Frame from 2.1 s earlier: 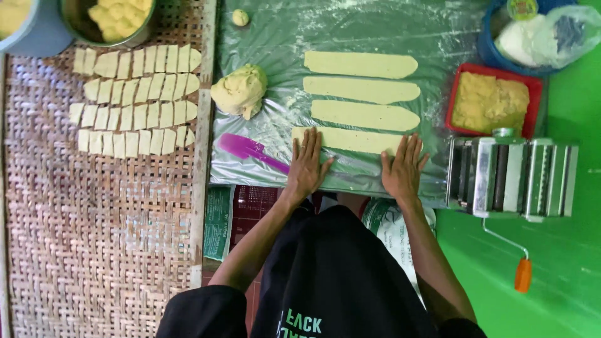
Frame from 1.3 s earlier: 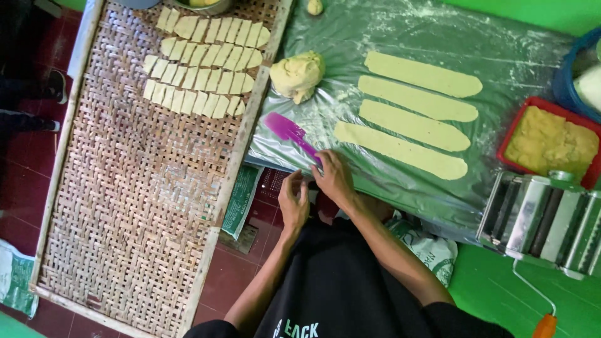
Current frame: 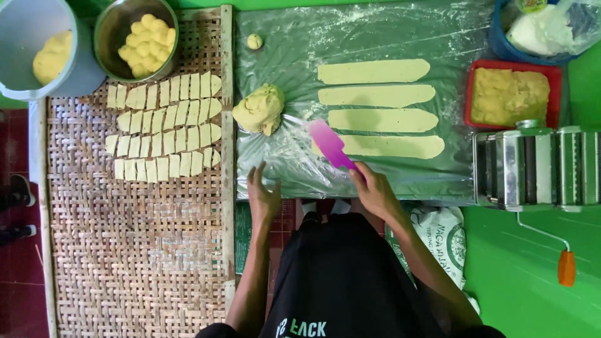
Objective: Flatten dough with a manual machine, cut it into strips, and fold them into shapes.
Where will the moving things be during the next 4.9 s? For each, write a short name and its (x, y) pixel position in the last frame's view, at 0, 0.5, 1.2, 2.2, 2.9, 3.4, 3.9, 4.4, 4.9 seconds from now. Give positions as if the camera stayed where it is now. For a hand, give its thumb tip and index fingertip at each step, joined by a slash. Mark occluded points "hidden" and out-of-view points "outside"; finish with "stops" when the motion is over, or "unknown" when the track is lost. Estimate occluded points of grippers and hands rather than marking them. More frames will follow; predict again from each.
pink plastic spatula: (339, 155) (442, 161) (431, 152) (428, 154) (426, 153) (425, 159) (423, 168) (429, 175) (430, 153)
left hand: (280, 182)/(266, 161) (373, 168)/(378, 156) (420, 148)/(422, 132) (419, 149)/(420, 133) (418, 147)/(420, 131) (418, 147)/(419, 130) (419, 150)/(420, 131) (413, 149)/(416, 132) (413, 148)/(417, 133)
right hand: (350, 173)/(349, 170) (436, 181)/(437, 178) (425, 184)/(428, 180) (417, 182)/(420, 180) (413, 183)/(419, 182) (417, 189)/(417, 189) (414, 192)/(416, 193) (423, 200)/(422, 203) (422, 176)/(423, 180)

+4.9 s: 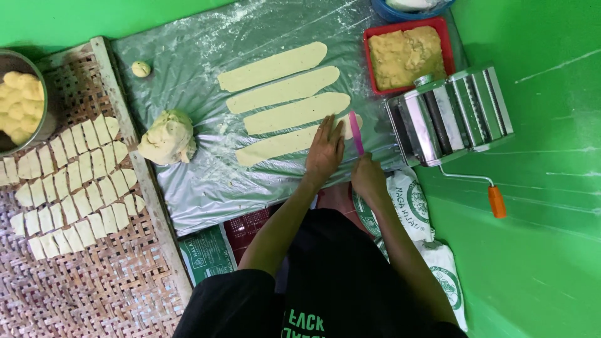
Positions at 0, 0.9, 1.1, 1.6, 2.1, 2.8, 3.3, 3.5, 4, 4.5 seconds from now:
pink plastic spatula: (358, 139) (346, 137) (347, 140) (345, 140) (344, 141) (351, 138) (350, 144) (350, 143) (356, 162) (343, 141)
left hand: (342, 137)/(342, 121) (341, 133)/(339, 119) (340, 134)/(340, 120) (338, 134)/(338, 120) (337, 134)/(337, 120) (323, 139)/(324, 127) (327, 142)/(325, 127) (327, 143)/(324, 126) (329, 145)/(325, 128) (331, 146)/(327, 127)
right hand: (359, 162)/(363, 164) (351, 162)/(352, 163) (351, 164)/(352, 164) (350, 164)/(352, 165) (345, 168)/(349, 166) (352, 163)/(354, 164) (354, 168)/(355, 170) (353, 169)/(355, 170) (359, 186)/(361, 187) (346, 163)/(348, 165)

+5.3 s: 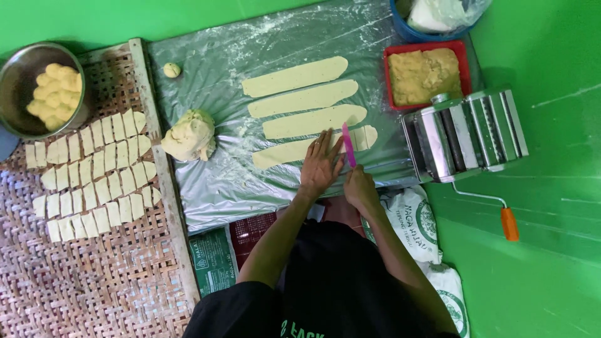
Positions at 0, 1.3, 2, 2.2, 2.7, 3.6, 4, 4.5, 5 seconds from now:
pink plastic spatula: (349, 150) (346, 154) (346, 147) (346, 152) (345, 147) (347, 153) (351, 166) (341, 154) (336, 154)
left hand: (343, 156)/(343, 138) (340, 158)/(340, 136) (343, 162)/(342, 138) (343, 162)/(341, 138) (342, 161)/(341, 139) (337, 158)/(334, 139) stops
right hand: (352, 171)/(353, 176) (349, 175)/(349, 179) (347, 171)/(350, 173) (347, 178)/(350, 179) (345, 168)/(347, 172) (349, 177)/(353, 178) (354, 191)/(357, 195) (344, 174)/(345, 179) (338, 179)/(342, 177)

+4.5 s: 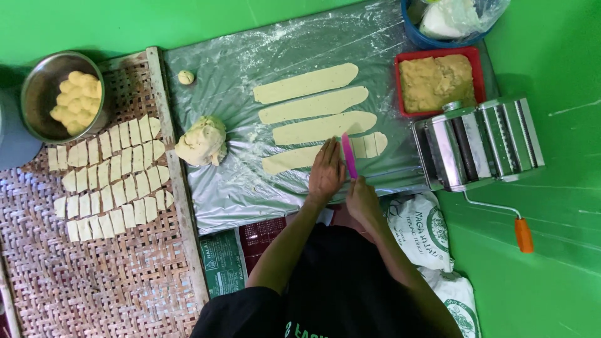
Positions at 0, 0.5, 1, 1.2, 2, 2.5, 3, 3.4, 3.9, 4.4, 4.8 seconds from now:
pink plastic spatula: (350, 161) (345, 160) (346, 161) (345, 160) (348, 166) (350, 166) (349, 158) (350, 158) (337, 165) stops
left hand: (341, 161)/(339, 143) (343, 157)/(341, 141) (344, 159)/(340, 144) (343, 158)/(340, 143) (343, 163)/(340, 146) (332, 163)/(336, 148) (328, 164)/(330, 152) stops
right hand: (353, 181)/(354, 185) (346, 185)/(351, 183) (347, 181)/(351, 185) (347, 180)/(352, 182) (350, 187)/(355, 189) (349, 189)/(358, 187) (353, 179)/(357, 186) (352, 179)/(353, 186) (337, 188)/(341, 191) stops

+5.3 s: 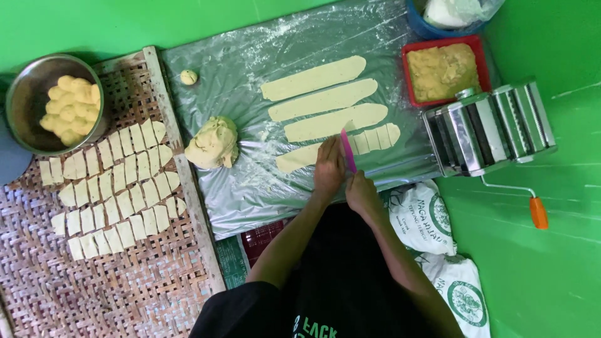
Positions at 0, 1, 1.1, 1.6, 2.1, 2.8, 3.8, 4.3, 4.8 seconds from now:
pink plastic spatula: (349, 155) (354, 164) (355, 167) (359, 168) (341, 157) (342, 155) (340, 154) (341, 163) (341, 169)
right hand: (352, 178)/(355, 183) (355, 187)/(359, 191) (358, 190)/(362, 192) (365, 189)/(368, 190) (346, 179)/(349, 183) (347, 177)/(349, 181) (342, 173)/(346, 178) (345, 185)/(348, 188) (344, 193)/(348, 193)

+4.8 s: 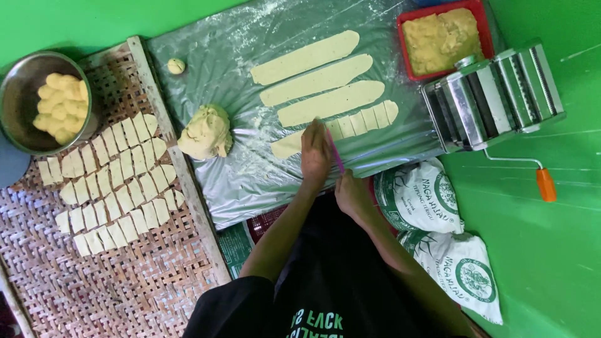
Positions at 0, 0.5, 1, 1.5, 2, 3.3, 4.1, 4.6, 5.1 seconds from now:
pink plastic spatula: (336, 155) (342, 162) (327, 146) (324, 148) (324, 145) (326, 152) (327, 150) (326, 146) (332, 157)
left hand: (323, 138)/(322, 124) (315, 140)/(316, 129) (317, 140)/(315, 128) (319, 139)/(317, 127) (317, 139)/(315, 128) (305, 141)/(308, 127) (314, 144)/(309, 133) (314, 144)/(312, 134) (307, 144)/(305, 132)
right hand: (340, 180)/(344, 179) (348, 187)/(352, 186) (334, 168)/(336, 170) (328, 175)/(332, 172) (326, 170)/(331, 172) (331, 178)/(335, 181) (330, 173)/(333, 176) (331, 167)/(335, 170) (338, 180)/(343, 180)

